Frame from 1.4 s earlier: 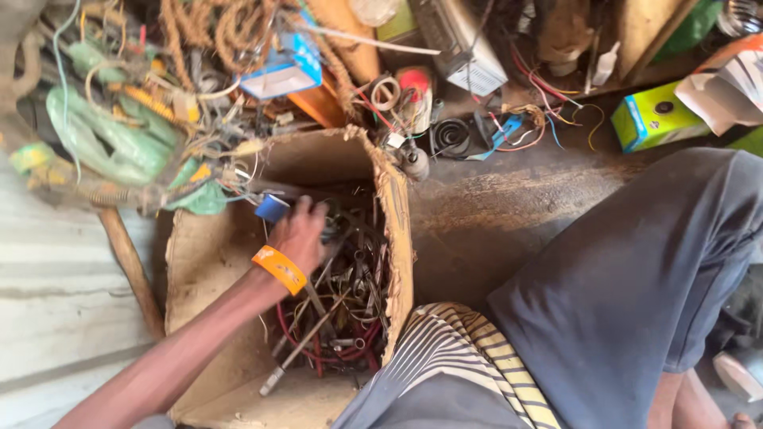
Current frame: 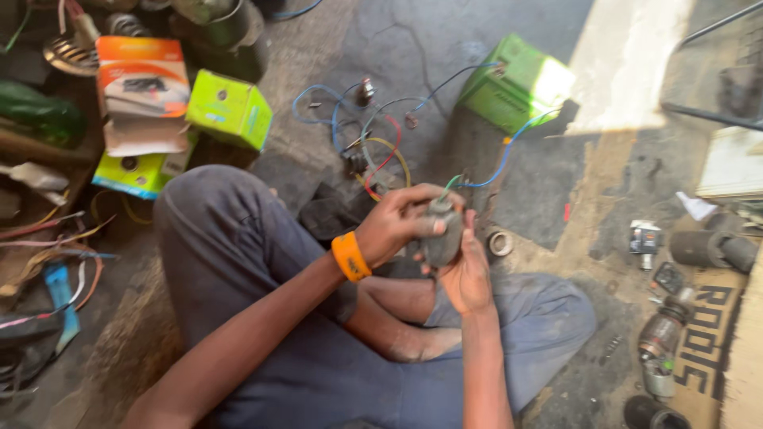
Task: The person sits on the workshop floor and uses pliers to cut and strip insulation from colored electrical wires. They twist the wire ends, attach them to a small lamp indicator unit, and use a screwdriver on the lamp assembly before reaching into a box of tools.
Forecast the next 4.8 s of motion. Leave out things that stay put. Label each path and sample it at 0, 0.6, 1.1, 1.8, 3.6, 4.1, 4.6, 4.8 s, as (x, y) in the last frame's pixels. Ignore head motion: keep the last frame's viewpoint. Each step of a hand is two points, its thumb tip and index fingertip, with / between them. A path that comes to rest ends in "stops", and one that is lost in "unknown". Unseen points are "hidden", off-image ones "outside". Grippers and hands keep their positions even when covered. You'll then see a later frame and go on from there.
grey indicator lamp with orange lens: (442, 235) (437, 227) (436, 224) (395, 182) hidden hidden hidden (384, 176)
green-handled screwdriver with yellow shaft: hidden hidden hidden hidden outside outside outside (222, 428)
left hand: (442, 221)/(461, 198) (432, 193)/(440, 194) (435, 198)/(440, 184) (415, 183)/(393, 166) outside outside outside outside
right hand: (473, 232)/(451, 208) (464, 235)/(444, 220) (456, 239)/(442, 214) (464, 228)/(457, 224) unknown

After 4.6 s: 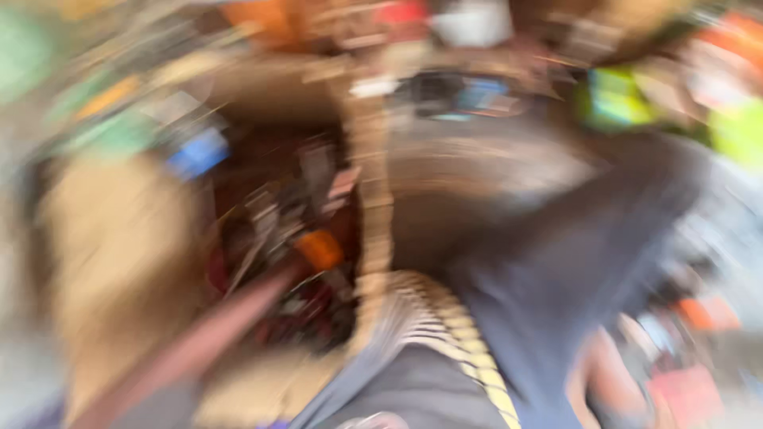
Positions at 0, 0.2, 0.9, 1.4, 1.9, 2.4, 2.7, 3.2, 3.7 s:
grey indicator lamp with orange lens: hidden (717, 315) (717, 315) (668, 304) (685, 373) (673, 422) outside outside outside
green-handled screwdriver with yellow shaft: (436, 271) (477, 284) (746, 366) (662, 428) outside outside outside outside outside
left hand: (350, 232)/(350, 226) (316, 238)/(314, 233) outside (662, 318)/(694, 278) (705, 392)/(692, 363) outside/(689, 400) outside/(683, 389) outside outside
right hand: (645, 389)/(646, 405) (642, 410)/(638, 425) (689, 404)/(677, 362) outside/(706, 427) outside outside outside outside outside

